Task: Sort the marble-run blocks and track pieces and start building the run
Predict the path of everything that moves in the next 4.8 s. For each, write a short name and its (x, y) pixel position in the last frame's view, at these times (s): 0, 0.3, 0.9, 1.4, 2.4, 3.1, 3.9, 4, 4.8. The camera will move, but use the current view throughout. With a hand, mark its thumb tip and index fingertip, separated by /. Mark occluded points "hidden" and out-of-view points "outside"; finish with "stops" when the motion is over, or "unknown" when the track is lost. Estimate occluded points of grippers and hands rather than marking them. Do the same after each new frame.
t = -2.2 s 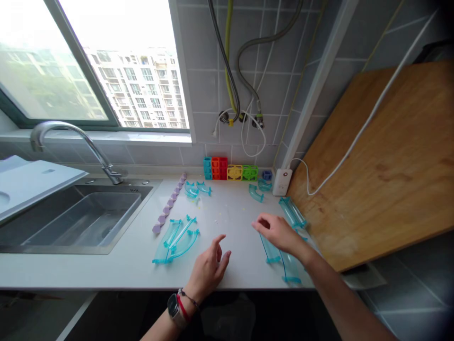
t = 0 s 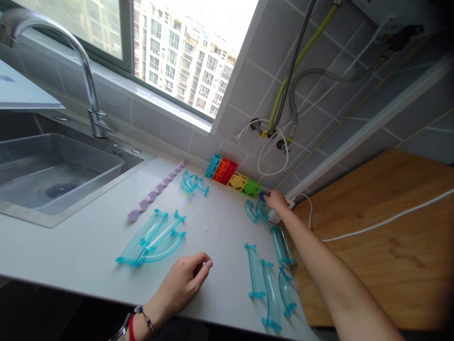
teal track piece: (286, 245) (286, 245) (286, 245) (289, 244) (206, 189) stops
teal track piece: (279, 246) (279, 246) (279, 246) (285, 246) (185, 303) (203, 271) (253, 213) stops
left hand: (212, 263)/(210, 273) (211, 263)/(210, 275) (211, 266)/(210, 276) (210, 268)/(208, 278) (190, 292)/(192, 297) (204, 263)/(206, 254) (222, 264)/(220, 275) (221, 264)/(219, 274) (220, 272)/(219, 282)
right hand: (265, 196)/(266, 194) (261, 193)/(265, 190) (267, 209)/(273, 214) (285, 246)/(290, 248) (206, 192)/(212, 194) (204, 296)/(199, 257) (255, 215)/(257, 211) (254, 214)/(257, 212) (256, 189)/(259, 185)

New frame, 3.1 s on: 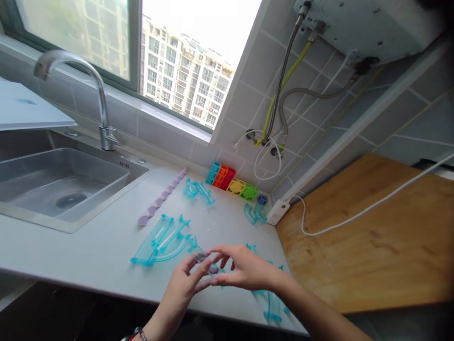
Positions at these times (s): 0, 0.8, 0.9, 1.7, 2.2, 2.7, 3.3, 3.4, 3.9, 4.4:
teal track piece: (210, 266) (252, 216) stops
blue cube block: (262, 200) (262, 200) (262, 200) (261, 199) (261, 198) (265, 201) (235, 270) stops
green cube block: (249, 192) (249, 192) (249, 192) (249, 192) (249, 192) (249, 192) (249, 192) (249, 192) (248, 192) (258, 190)
left hand: (211, 258)/(211, 253) (226, 261)/(225, 272) (225, 261)/(224, 271) (225, 269)/(224, 279) (223, 269)/(223, 278) (223, 265)/(223, 276) (224, 270)/(224, 279) (225, 271)/(225, 280) (223, 271)/(225, 280) (223, 264)/(223, 275)
right hand: (212, 287)/(206, 255) (255, 217)/(256, 214) (254, 217)/(257, 215) (254, 193)/(257, 190) (260, 200)/(262, 198) (267, 204)/(269, 201) (233, 249)/(239, 243) (239, 210)/(244, 210) (252, 194)/(254, 188) (261, 188)/(260, 183)

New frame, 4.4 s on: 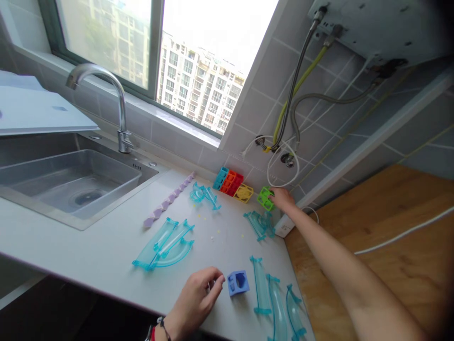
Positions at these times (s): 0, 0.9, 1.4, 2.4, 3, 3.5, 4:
green cube block: hidden hidden hidden (297, 218) (206, 261) (199, 260) (193, 260)
green cube block: hidden hidden hidden hidden (215, 206) (185, 264) (218, 215)
green cube block: hidden hidden hidden hidden (192, 210) (169, 270) (162, 288)
green cube block: (266, 198) (273, 205) (260, 201) (279, 228) (189, 205) (140, 274) (160, 332)
left hand: (224, 277)/(223, 288) (268, 241)/(266, 212) (267, 207)/(262, 200) (291, 245)/(284, 228) (210, 222)/(207, 210) (157, 297)/(170, 258) (159, 303)/(170, 288)
right hand: (269, 196)/(268, 190) (281, 217)/(277, 213) (284, 227)/(285, 220) (302, 215)/(303, 215) (203, 263)/(200, 257) (191, 278)/(190, 236) (215, 217)/(219, 215)

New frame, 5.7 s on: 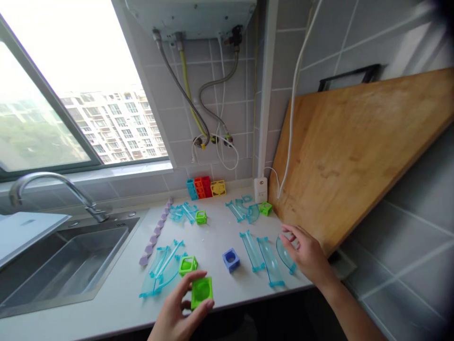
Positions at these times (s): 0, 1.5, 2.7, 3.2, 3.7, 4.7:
green cube block: (202, 292) (250, 222) (261, 233) stops
yellow cube block: (219, 188) (219, 188) (219, 188) (221, 187) (234, 206) (232, 219)
red cube block: (206, 180) (206, 180) (205, 181) (208, 181) (211, 199) hidden
red cube block: (207, 188) (207, 188) (207, 187) (210, 188) (214, 209) hidden
red cube block: (209, 194) (209, 194) (208, 193) (211, 193) (215, 219) (211, 239)
joined teal and orange block stack: (196, 189) (196, 189) (199, 192) (200, 191) (199, 214) (187, 227)
left hand: (211, 298)/(209, 276) (262, 229)/(254, 218) (205, 186)/(204, 181) (208, 189)/(207, 180) (211, 213)/(210, 198) (232, 229)/(228, 216)
right hand: (281, 236)/(280, 226) (288, 281)/(288, 301) unknown

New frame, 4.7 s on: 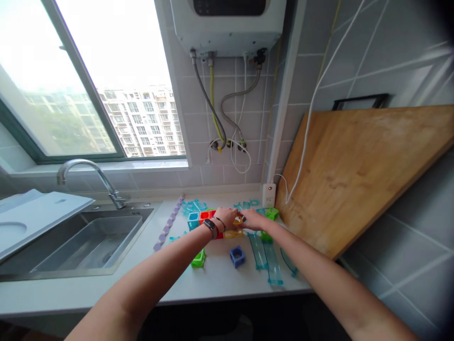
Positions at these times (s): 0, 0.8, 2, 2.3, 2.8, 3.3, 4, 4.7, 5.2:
yellow cube block: (240, 219) (247, 215) (254, 206) stops
yellow cube block: hidden (238, 229) (240, 228) (247, 221) (270, 231) stops
yellow cube block: hidden hidden hidden hidden hidden (239, 222) (213, 280) (201, 274) (202, 273)
yellow cube block: hidden hidden hidden hidden hidden (238, 209) (144, 261) (182, 203) (196, 203)
left hand: (239, 227)/(236, 215) (236, 235)/(244, 209) (233, 236)/(238, 223) (232, 236)/(237, 222) (233, 237)/(237, 224) (241, 219)/(239, 208) (154, 264)/(149, 256) (188, 203)/(185, 200) (199, 199)/(198, 197)
right hand: (239, 229)/(236, 220) (246, 219)/(245, 210) (243, 236)/(238, 226) (251, 225)/(247, 217) (271, 232)/(271, 224) (238, 226)/(242, 210) (216, 291)/(209, 272) (204, 291)/(209, 259) (208, 287)/(207, 261)

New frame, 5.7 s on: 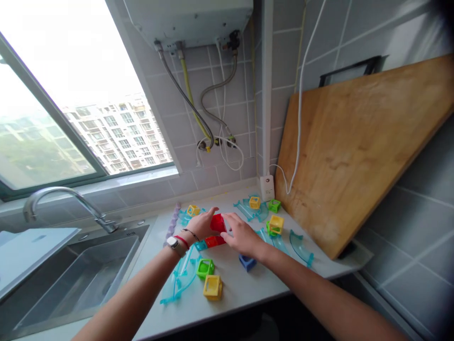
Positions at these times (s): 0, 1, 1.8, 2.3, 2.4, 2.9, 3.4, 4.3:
red cube block: (218, 223) (263, 193) (267, 197) stops
red cube block: (221, 230) (221, 230) (220, 227) (259, 208) (260, 205) (274, 215) (301, 230) (309, 234)
red cube block: (221, 240) (221, 240) (223, 238) (261, 221) (259, 218) (251, 236) (238, 231) (181, 265)
left hand: (220, 232)/(220, 210) (219, 233)/(221, 218) (217, 234)/(219, 218) (215, 236)/(221, 219) (217, 237)/(221, 218) (262, 250)/(253, 241) (246, 240)/(243, 230) (187, 272)/(185, 256)
right hand: (224, 234)/(219, 216) (260, 189)/(263, 185) (221, 234)/(218, 221) (259, 212)/(258, 205) (260, 209)/(258, 201) (278, 211)/(268, 206) (304, 238)/(301, 233) (304, 309)/(293, 304)

